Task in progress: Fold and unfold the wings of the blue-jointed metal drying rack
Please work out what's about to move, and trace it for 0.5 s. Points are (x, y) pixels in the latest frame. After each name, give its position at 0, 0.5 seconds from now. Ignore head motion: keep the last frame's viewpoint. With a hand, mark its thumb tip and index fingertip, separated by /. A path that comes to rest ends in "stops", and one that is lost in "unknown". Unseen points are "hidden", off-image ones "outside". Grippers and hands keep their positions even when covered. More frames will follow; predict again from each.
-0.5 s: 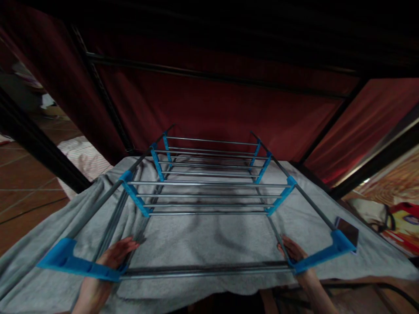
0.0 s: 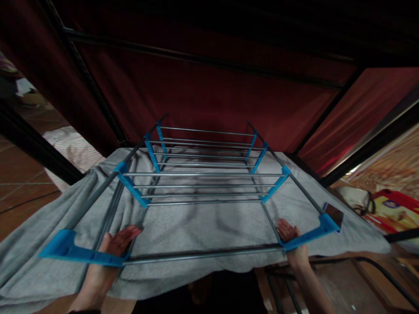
left hand: (112, 230)/(132, 229) (121, 231)/(136, 231)

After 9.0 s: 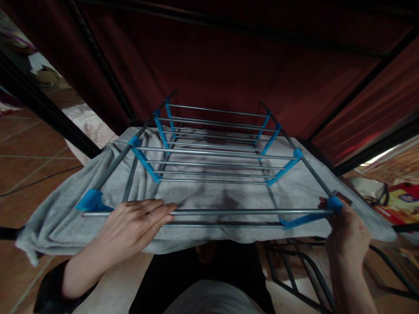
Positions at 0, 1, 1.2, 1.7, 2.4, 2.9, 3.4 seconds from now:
silver metal rod: (209, 212) (202, 208) (200, 210) (217, 215) (223, 217) (222, 211) (220, 212)
left hand: (168, 220)/(176, 210) (169, 221)/(175, 207) (171, 217)/(180, 207) (148, 225)/(152, 210) (49, 193)/(108, 195) (56, 190)/(112, 196) (65, 191)/(118, 195)
right hand: (342, 209)/(333, 199) (348, 212)/(338, 199) (324, 221)/(339, 206) (237, 217)/(227, 207) (175, 221)/(164, 211) (160, 214)/(157, 212) (159, 213)/(155, 210)

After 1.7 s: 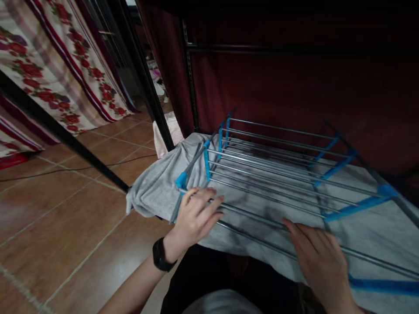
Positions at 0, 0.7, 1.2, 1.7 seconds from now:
left hand: (216, 209)/(221, 198) (168, 167)/(190, 178) (171, 166)/(192, 179) (174, 168)/(194, 180)
right hand: (292, 235)/(283, 221) (233, 215)/(223, 203) (221, 204)/(216, 203) (220, 203)/(214, 200)

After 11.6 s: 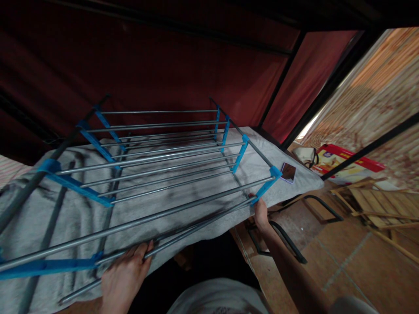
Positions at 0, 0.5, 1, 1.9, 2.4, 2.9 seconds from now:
silver metal rod: (174, 242) (172, 240) (173, 238) (194, 230) (195, 228) (199, 223)
left hand: (143, 252)/(149, 247) (143, 251)/(147, 245) (144, 249)/(149, 244) (150, 247)/(154, 244) (153, 240)/(156, 239) (162, 240)/(167, 237)
right hand: (257, 197)/(250, 198) (257, 198)/(251, 198) (256, 198)/(250, 197) (248, 223)/(249, 220) (161, 243)/(149, 244) (93, 275)/(96, 273)

